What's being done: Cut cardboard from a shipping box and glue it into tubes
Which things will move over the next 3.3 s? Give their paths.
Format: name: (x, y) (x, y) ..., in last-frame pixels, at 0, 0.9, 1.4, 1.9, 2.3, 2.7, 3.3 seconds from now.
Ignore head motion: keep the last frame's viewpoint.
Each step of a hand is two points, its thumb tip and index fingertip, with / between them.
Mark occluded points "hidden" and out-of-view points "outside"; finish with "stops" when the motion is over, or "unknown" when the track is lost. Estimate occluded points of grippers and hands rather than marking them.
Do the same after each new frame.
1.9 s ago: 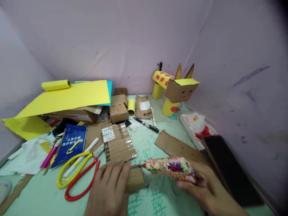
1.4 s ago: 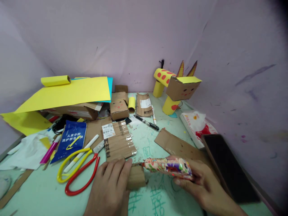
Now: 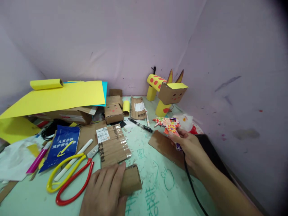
brown cardboard tube: (129, 181) (132, 190) (136, 187) (133, 180) (134, 180) (132, 181) (137, 188)
left hand: (116, 187)/(124, 166) (123, 193)/(129, 172) unknown
right hand: (166, 133)/(169, 131) outside/(144, 150) (148, 211)/(146, 153) (155, 196)/(156, 148) (151, 186)/(147, 156) (150, 185)/(143, 161) (154, 156)/(141, 168)

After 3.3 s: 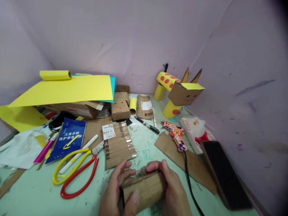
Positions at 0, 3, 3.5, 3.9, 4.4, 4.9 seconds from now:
brown cardboard tube: (144, 191) (158, 193) (158, 195) (162, 197) (164, 197) (144, 183)
right hand: (163, 159)/(148, 170) outside/(143, 173) (171, 214)/(141, 178) outside/(147, 182) outside/(170, 183) (173, 206)/(151, 155)

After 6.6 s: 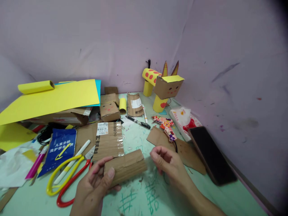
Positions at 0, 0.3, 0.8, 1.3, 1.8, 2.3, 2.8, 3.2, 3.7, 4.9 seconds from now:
brown cardboard tube: (126, 168) (128, 169) (129, 170) (121, 165) (97, 157) (100, 166) (103, 177) (107, 186) (108, 185) (113, 163)
crumpled white tissue: (14, 166) (14, 166) (14, 166) (14, 166) (14, 166) (14, 166) (10, 176) (5, 176) hidden (138, 144)
left hand: (117, 168)/(111, 158) (122, 170)/(115, 160) (124, 173)/(116, 162) (114, 165)/(106, 157) (84, 159)/(80, 154) (125, 200)/(137, 184) unknown
right hand: (146, 158)/(147, 156) (141, 163)/(146, 172) (143, 162)/(147, 169) (151, 161)/(146, 142) (167, 145)/(181, 163) (37, 153)/(56, 149) (3, 172)/(9, 168) (8, 159)/(15, 144) unknown

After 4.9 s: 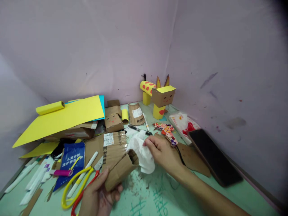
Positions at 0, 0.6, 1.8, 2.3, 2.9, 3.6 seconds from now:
brown cardboard tube: (121, 171) (118, 175) (132, 184) (129, 191) (131, 192) (131, 193)
crumpled white tissue: (142, 151) (143, 150) (126, 152) stops
left hand: (113, 170)/(114, 166) (122, 175)/(125, 183) unknown
right hand: (146, 139)/(144, 147) (148, 146)/(142, 145) (131, 205)/(128, 171) (131, 208)/(127, 170) (134, 208)/(128, 179) (132, 205)/(124, 174)

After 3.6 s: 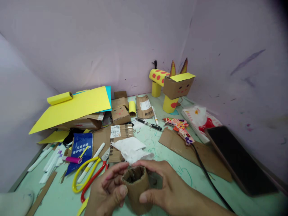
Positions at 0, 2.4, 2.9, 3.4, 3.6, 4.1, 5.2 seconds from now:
brown cardboard tube: (138, 190) (131, 196) (132, 196) (129, 188) (131, 186) (132, 179) (131, 176)
floral patterned hot glue gun: (179, 127) (179, 127) (177, 126) (178, 130) (178, 130) (187, 122) (172, 163)
crumpled white tissue: (132, 149) (142, 89) (139, 96) stops
left hand: (129, 184)/(128, 166) (127, 206)/(137, 173) (130, 215)/(138, 176) (129, 199)/(136, 171) (128, 191)/(135, 164) (132, 186)/(136, 162) (125, 183)/(128, 162)
right hand: (139, 203)/(130, 169) (152, 107)/(150, 100) (180, 136)/(185, 131) (179, 139)/(181, 137) (179, 140)/(182, 140) (177, 141)/(179, 132) (187, 182)/(170, 174)

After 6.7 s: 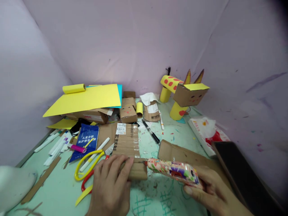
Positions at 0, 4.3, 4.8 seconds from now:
brown cardboard tube: (133, 170) (153, 183) (149, 185)
floral patterned hot glue gun: (175, 171) (181, 132) (181, 132)
right hand: (186, 187)/(177, 169) (149, 202)/(153, 151) (149, 206)/(147, 160)

